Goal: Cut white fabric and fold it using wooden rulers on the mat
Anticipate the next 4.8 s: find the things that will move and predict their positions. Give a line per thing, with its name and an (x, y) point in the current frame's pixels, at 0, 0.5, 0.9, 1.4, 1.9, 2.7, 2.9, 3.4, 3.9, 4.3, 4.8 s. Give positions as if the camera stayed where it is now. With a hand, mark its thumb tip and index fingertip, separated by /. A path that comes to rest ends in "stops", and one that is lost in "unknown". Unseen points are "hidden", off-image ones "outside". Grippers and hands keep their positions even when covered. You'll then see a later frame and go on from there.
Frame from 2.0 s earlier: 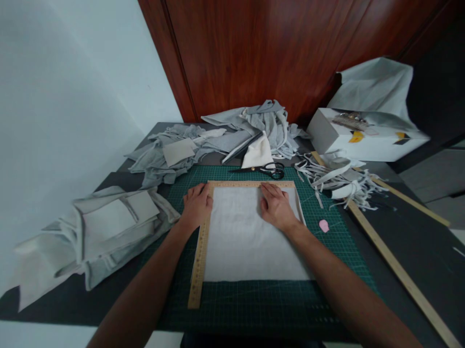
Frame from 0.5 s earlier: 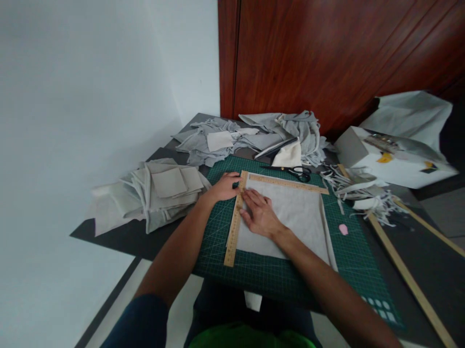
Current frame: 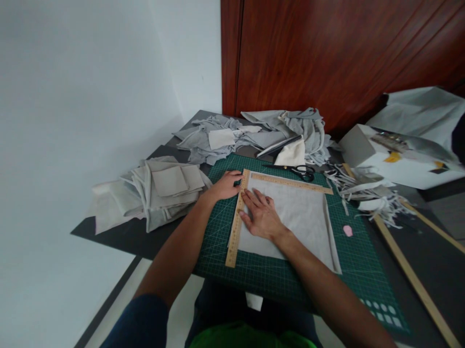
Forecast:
wide wooden ruler: (238, 217) (237, 215) (238, 216) (239, 214) (239, 215) (254, 214) (249, 212) (247, 212) stops
left hand: (238, 186)/(247, 179) (238, 187)/(247, 178) (238, 187)/(246, 178) (239, 187)/(247, 179) (239, 187)/(246, 180) (239, 187)/(245, 182) (238, 187)/(245, 182) (238, 188)/(245, 181) (243, 188)/(247, 178) (246, 194)/(247, 179) (246, 194)/(249, 180)
right hand: (241, 212)/(240, 194) (242, 211)/(243, 193) (244, 210)/(243, 193) (251, 203)/(248, 197) (241, 206)/(246, 198) (255, 205)/(258, 191) (249, 204)/(251, 193) (250, 208)/(249, 199) (249, 215)/(247, 196) stops

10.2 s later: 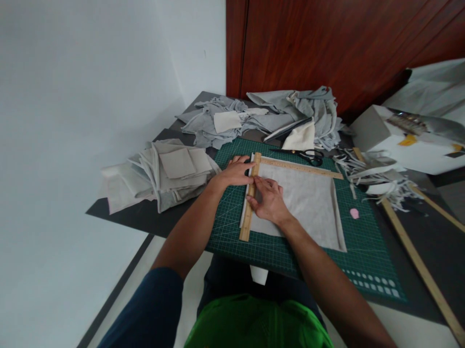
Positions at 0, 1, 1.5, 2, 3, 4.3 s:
left hand: (252, 180)/(256, 164) (251, 181)/(256, 164) (266, 177)/(271, 165) (282, 185)/(288, 179) (254, 190)/(257, 182) (255, 192)/(259, 183)
right hand: (248, 197)/(252, 177) (266, 189)/(264, 176) (304, 193)/(297, 186) (338, 202)/(331, 197) (331, 211)/(324, 206) (335, 216)/(331, 211)

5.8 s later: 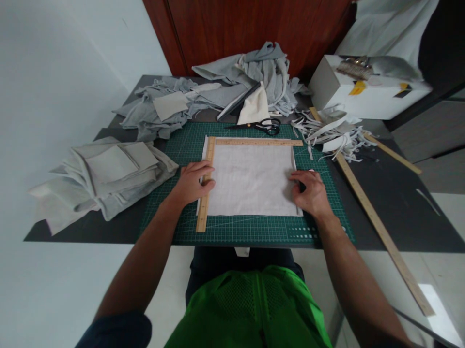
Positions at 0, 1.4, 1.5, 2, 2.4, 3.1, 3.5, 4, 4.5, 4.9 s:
wide wooden ruler: (206, 183) (207, 185) (206, 184) (200, 190) (195, 192) (196, 188) (195, 185) stops
left hand: (211, 182)/(216, 172) (219, 185)/(223, 172) (219, 185)/(223, 172) (219, 185)/(222, 173) (207, 182)/(219, 169) (208, 182)/(214, 164) (208, 179)/(214, 159) stops
right hand: (295, 187)/(288, 180) (290, 185)/(285, 176) (291, 185)/(285, 176) (279, 175)/(272, 166) (237, 175)/(227, 170) stops

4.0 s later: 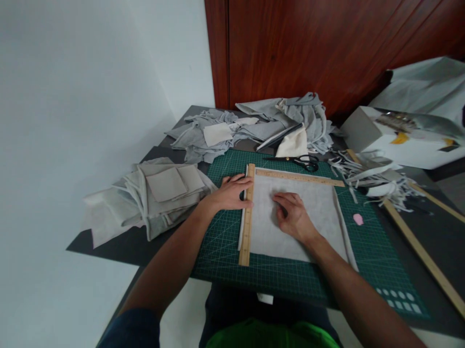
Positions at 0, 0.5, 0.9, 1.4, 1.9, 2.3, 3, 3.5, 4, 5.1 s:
pink tailor's chalk: (358, 219) (358, 219) (358, 219) (358, 219) (358, 219) (358, 219) (358, 219) (358, 215) (358, 212) (285, 188)
left hand: (250, 204)/(256, 185) (252, 204)/(257, 184) (252, 205)/(256, 184) (250, 205)/(256, 185) (250, 204)/(255, 185) (252, 205)/(256, 186) (253, 198)/(254, 191) (269, 197)/(270, 190) (307, 210)/(309, 205) (278, 190)/(279, 192)
right hand: (279, 209)/(270, 200) (280, 209)/(271, 199) (280, 209)/(271, 199) (279, 209)/(270, 199) (280, 209)/(270, 199) (280, 209)/(271, 199) (283, 206)/(273, 197) (343, 207)/(334, 199) (350, 214)/(345, 212) (275, 194)/(276, 185)

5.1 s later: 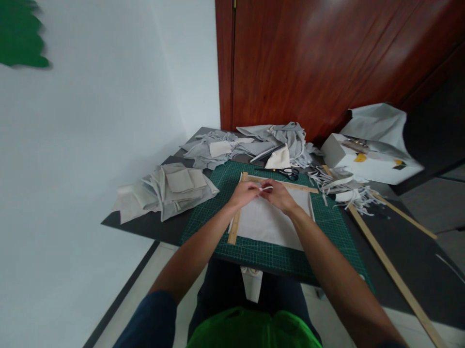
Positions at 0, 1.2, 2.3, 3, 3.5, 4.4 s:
pink tailor's chalk: (264, 188) (242, 175) (241, 172) (241, 173) stops
left hand: (261, 190)/(262, 192) (241, 176)/(242, 176) (239, 171)/(241, 171) (239, 174)/(242, 175) (239, 175)/(242, 177) (239, 177)/(241, 180)
right hand: (258, 192)/(260, 187) (239, 202)/(238, 187) (238, 202)/(237, 185) (238, 202)/(238, 185) (238, 202)/(237, 187) (238, 205)/(238, 182)

